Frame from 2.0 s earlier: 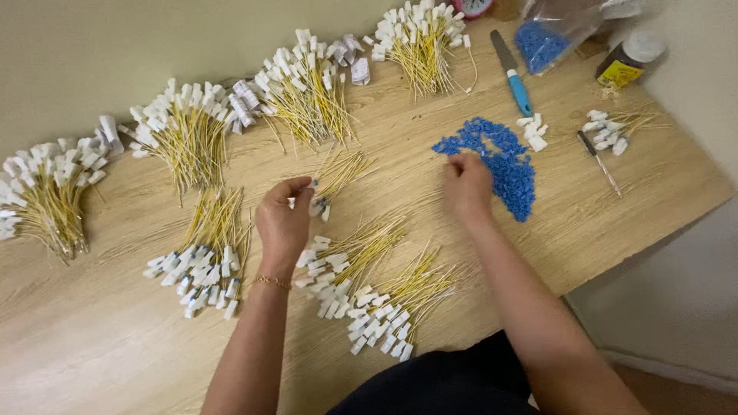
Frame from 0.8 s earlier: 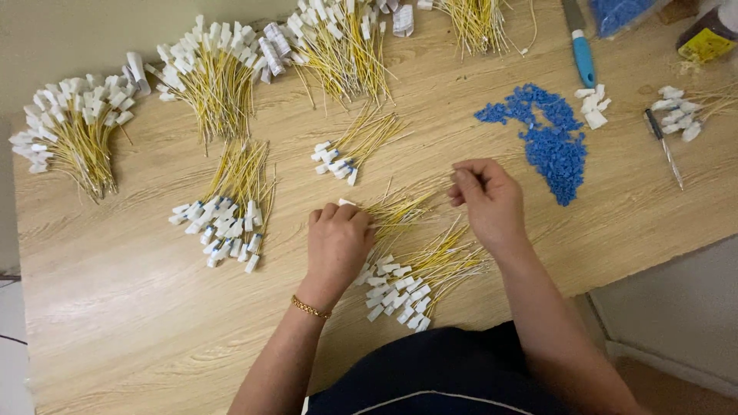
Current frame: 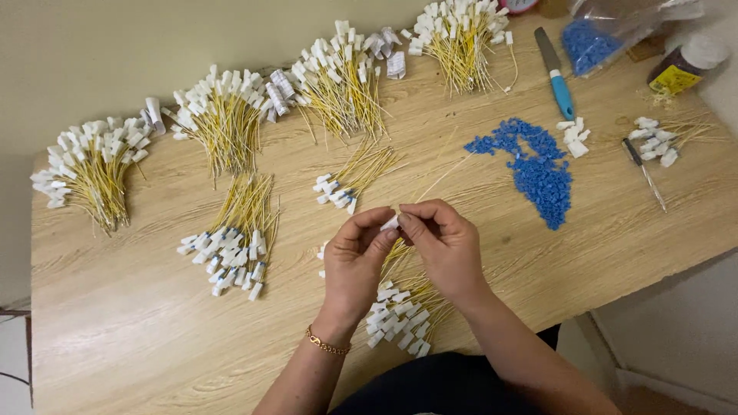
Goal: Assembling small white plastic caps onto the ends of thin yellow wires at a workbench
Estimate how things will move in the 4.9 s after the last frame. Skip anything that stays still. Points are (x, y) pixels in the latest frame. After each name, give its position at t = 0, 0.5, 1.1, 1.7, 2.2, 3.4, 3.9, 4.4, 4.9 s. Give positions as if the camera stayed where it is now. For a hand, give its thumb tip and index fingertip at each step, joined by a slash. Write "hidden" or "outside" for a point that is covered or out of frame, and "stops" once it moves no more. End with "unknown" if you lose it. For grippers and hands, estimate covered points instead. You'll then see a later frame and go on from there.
yellow wire with white cap: (413, 203) (408, 204) (393, 210) (407, 203) (345, 172) hidden hidden hidden hidden
yellow wire with white cap: hidden hidden hidden hidden hidden (338, 247) (345, 241) (400, 197) (406, 198)
small blue plastic clip: hidden hidden hidden hidden hidden hidden (443, 196) (422, 204) (395, 213)
left hand: (397, 231)/(388, 210) (393, 229)/(380, 211) (382, 217)/(374, 199) (384, 218)/(379, 207) (334, 191)/(334, 180) (334, 264)/(330, 235) (340, 252)/(336, 241) (386, 231)/(384, 217) (394, 228)/(388, 210)
right hand: (400, 215)/(400, 209) (404, 226)/(396, 208) (402, 217)/(395, 199) (396, 219)/(393, 205) (494, 158)/(499, 156) (495, 155)/(502, 161) (449, 199)/(447, 190) (397, 215)/(395, 208) (398, 219)/(395, 209)

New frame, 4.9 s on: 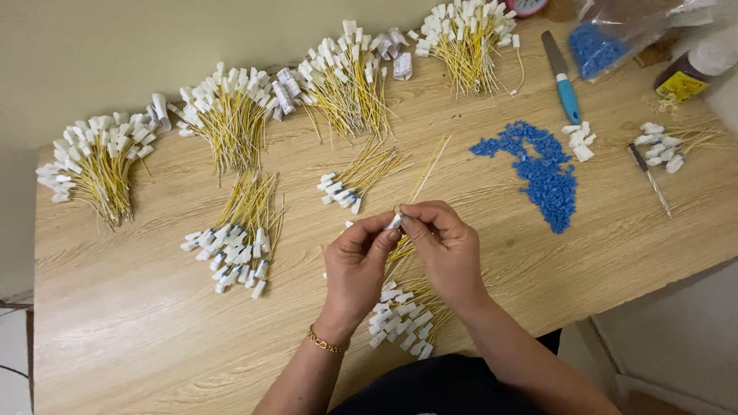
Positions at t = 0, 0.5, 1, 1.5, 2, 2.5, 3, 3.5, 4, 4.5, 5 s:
yellow wire with white cap: (412, 199) (413, 201) (409, 201) (398, 197) (340, 190) hidden hidden hidden hidden hidden hidden
yellow wire with white cap: hidden hidden hidden hidden hidden (362, 234) (390, 201) (397, 208) (400, 206) (414, 192) (408, 191)
small blue plastic clip: (401, 214) (402, 218) (398, 216) (391, 198) hidden hidden hidden hidden hidden hidden hidden
small blue plastic clip: hidden hidden hidden hidden hidden hidden (457, 188) (410, 207) (409, 207) (401, 208) (394, 206)
left hand: (399, 230)/(394, 211) (397, 233)/(392, 215) (395, 232)/(392, 218) (389, 212)/(387, 200) (333, 208)/(330, 193) (354, 247)/(356, 231) (344, 218)/(355, 207) (377, 215)/(377, 195) (383, 217)/(380, 198) (396, 221)/(393, 203) (389, 221)/(387, 203)
right hand: (404, 220)/(400, 210) (407, 221)/(403, 212) (402, 230)/(397, 213) (419, 205)/(417, 189) (489, 151)/(497, 154) (499, 162)/(502, 171) (457, 197)/(457, 183) (414, 212)/(408, 204) (406, 213)/(409, 197) (404, 212)/(401, 201) (399, 217)/(394, 203)

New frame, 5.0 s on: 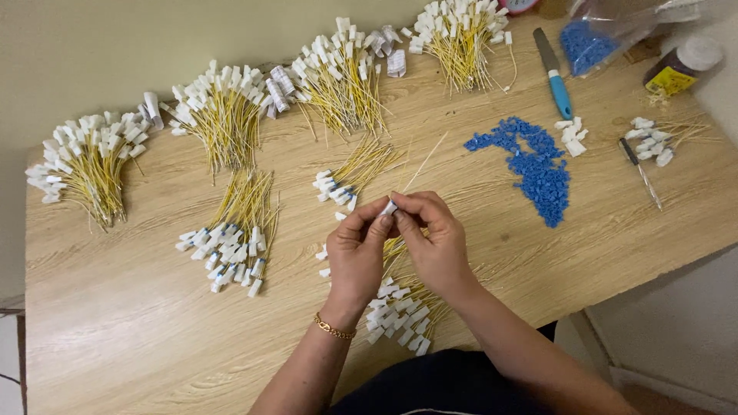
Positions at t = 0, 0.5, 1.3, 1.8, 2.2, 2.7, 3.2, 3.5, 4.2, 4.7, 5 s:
yellow wire with white cap: (407, 187) (357, 172) hidden hidden hidden hidden hidden hidden hidden hidden hidden
yellow wire with white cap: hidden hidden hidden (367, 208) (384, 210) (379, 202) (400, 188) (401, 188) (380, 202) (334, 178) hidden
small blue plastic clip: (393, 202) (351, 177) hidden hidden hidden hidden hidden hidden hidden hidden hidden
small blue plastic clip: hidden hidden (470, 157) (469, 161) (467, 163) (471, 157) (444, 168) (425, 176) (379, 194) hidden hidden
left hand: (388, 216)/(386, 199) (353, 184)/(351, 172) (347, 229)/(349, 222) (345, 219)/(346, 209) (355, 220)/(359, 202) (360, 216)/(359, 202) (386, 215)/(381, 203) (385, 215)/(382, 201) (379, 201)/(378, 189) (331, 199)/(327, 185) (336, 236)/(340, 226)
right hand: (398, 212)/(393, 199) (440, 181)/(442, 168) (469, 164)/(474, 156) (472, 161)/(476, 161) (471, 166)/(475, 161) (471, 161)/(470, 163) (391, 198)/(392, 189) (390, 203)/(388, 194) (386, 213)/(379, 185) (472, 150)/(476, 144) (471, 150)/(483, 144)

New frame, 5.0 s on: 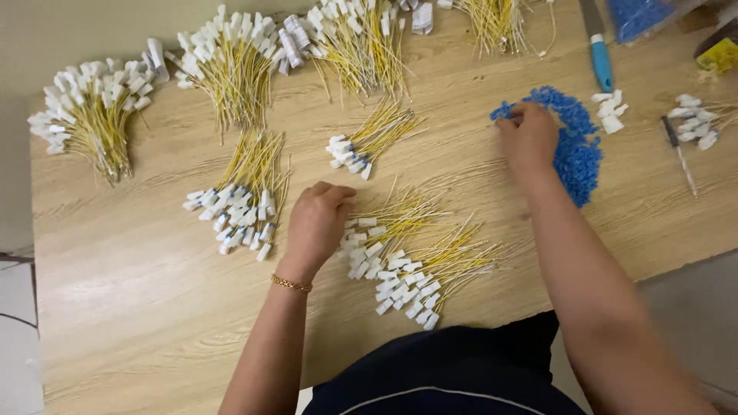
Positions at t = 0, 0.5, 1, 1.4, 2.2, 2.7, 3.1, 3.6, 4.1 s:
yellow wire with white cap: hidden hidden (374, 192) (402, 166) (429, 161) (433, 152) (436, 152) (433, 161) (369, 140)
small blue plastic clip: hidden hidden hidden hidden (414, 171) (423, 168) (426, 168) (417, 170) (361, 144)
left hand: (349, 207)/(354, 196) (344, 221)/(347, 211) (357, 204)/(360, 191) (370, 177)/(371, 167) (406, 188)/(401, 173) (418, 189)/(415, 175) (419, 188)/(417, 176) (414, 185)/(411, 170) (359, 155)/(359, 141)
right hand: (498, 123)/(512, 117) (507, 124)/(512, 121) (504, 125)/(512, 127) (511, 129)/(517, 133) (413, 176)/(412, 169) (425, 172)/(419, 164) (432, 170)/(428, 161) (423, 180)/(416, 166) (499, 134)/(504, 129)

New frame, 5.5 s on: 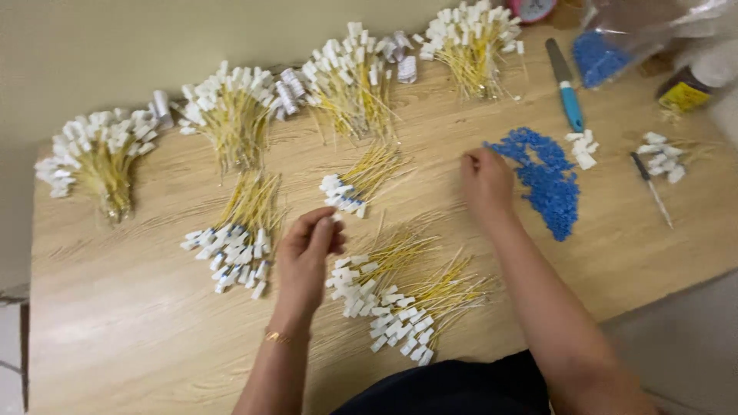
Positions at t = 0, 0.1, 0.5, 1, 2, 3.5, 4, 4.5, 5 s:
yellow wire with white cap: (355, 205) (371, 185) (391, 207) (410, 203) (351, 175) hidden hidden hidden hidden
yellow wire with white cap: hidden hidden hidden hidden hidden (380, 219) (413, 192) (411, 190) (352, 183)
small blue plastic clip: hidden hidden hidden (402, 207) (341, 176) hidden hidden hidden hidden
small blue plastic clip: hidden hidden hidden hidden hidden (408, 220) (397, 213) (396, 209) hidden
left hand: (325, 224)/(329, 211) (339, 216)/(343, 205) (378, 213)/(385, 205) (393, 218)/(396, 205) (342, 183)/(335, 174) (360, 226)/(364, 214) (388, 222)/(395, 207) (385, 215)/(394, 200) (352, 193)/(346, 187)
right hand: (465, 157)/(468, 157) (454, 174)/(456, 177) (410, 212)/(411, 194) (407, 207)/(402, 205) (471, 168)/(477, 159) (407, 228)/(410, 226) (398, 213)/(400, 208) (399, 221)/(395, 199) (475, 156)/(483, 158)

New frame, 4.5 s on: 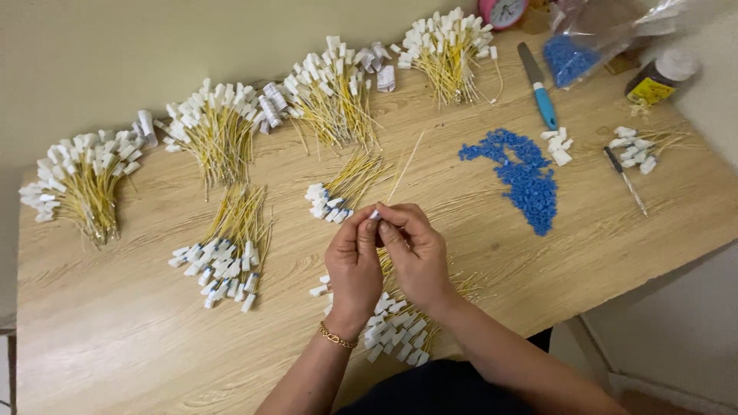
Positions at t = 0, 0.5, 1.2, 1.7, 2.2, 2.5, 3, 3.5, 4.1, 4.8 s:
yellow wire with white cap: (391, 194) (338, 190) hidden hidden hidden hidden hidden hidden hidden hidden
yellow wire with white cap: hidden hidden hidden (352, 246) (373, 212) (394, 194) (398, 195) (397, 202) (405, 195) (382, 211)
left hand: (368, 219)/(376, 204) (338, 200)/(332, 194) (343, 278)/(341, 271) (334, 262)/(338, 248) (360, 219)/(357, 204) (384, 225)/(374, 213) (389, 229)/(380, 220) (384, 224)/(377, 215) (394, 227)/(385, 222) (382, 218)/(374, 215)
right hand: (381, 224)/(375, 203) (457, 158)/(466, 159) (454, 178)/(455, 182) (407, 215)/(406, 208) (377, 217)/(377, 211) (381, 211)/(381, 208) (390, 211)/(388, 207) (392, 216)/(381, 206) (398, 209)/(394, 203) (388, 221)/(382, 209)

